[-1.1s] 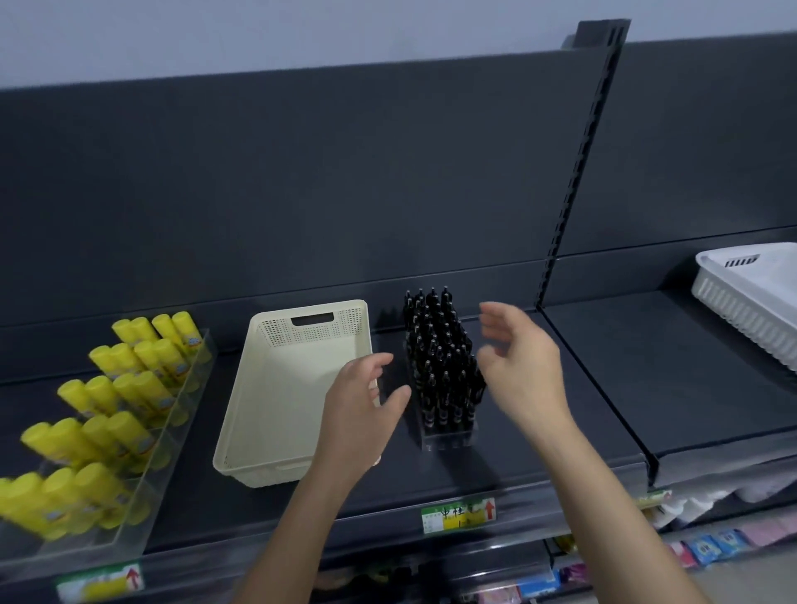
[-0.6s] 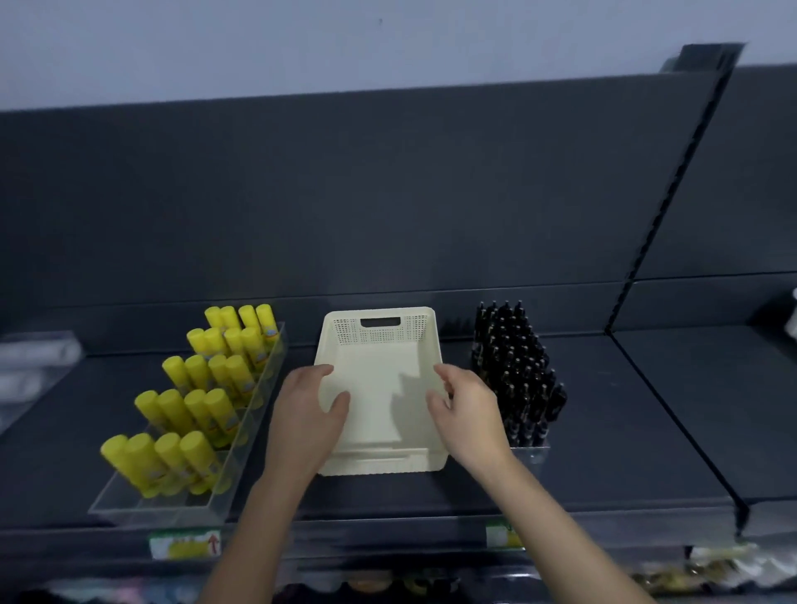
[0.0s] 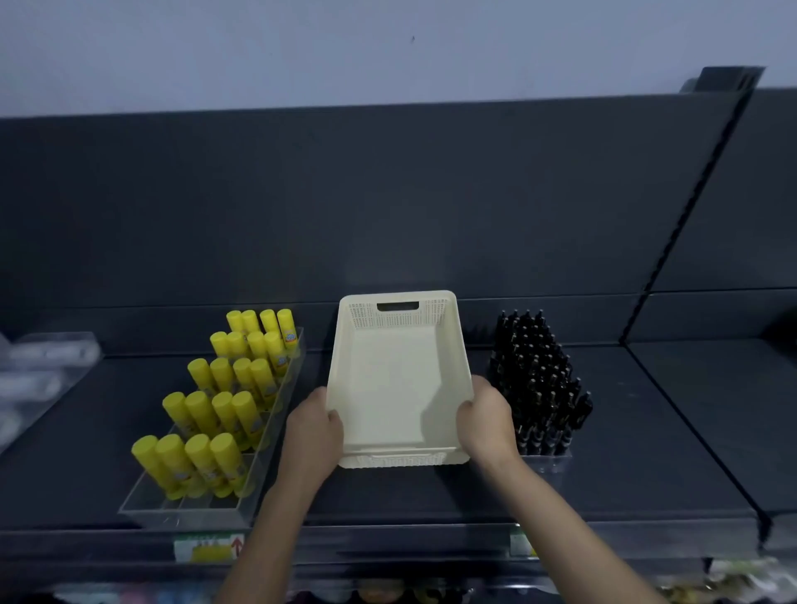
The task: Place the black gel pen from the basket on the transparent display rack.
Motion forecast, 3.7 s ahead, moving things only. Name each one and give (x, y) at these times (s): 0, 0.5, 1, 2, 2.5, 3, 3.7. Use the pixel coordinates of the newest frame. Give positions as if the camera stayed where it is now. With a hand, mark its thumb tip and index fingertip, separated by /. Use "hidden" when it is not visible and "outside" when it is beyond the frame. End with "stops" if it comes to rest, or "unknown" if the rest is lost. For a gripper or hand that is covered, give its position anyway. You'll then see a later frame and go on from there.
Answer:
cream plastic basket: (398, 377) (433, 289) (693, 281) outside outside outside outside
left hand: (326, 412)/(336, 413) (344, 332)/(354, 318) (530, 321)/(564, 289) outside outside outside outside
right hand: (479, 409)/(455, 395) (533, 348)/(504, 325) outside/(774, 345) outside outside outside outside

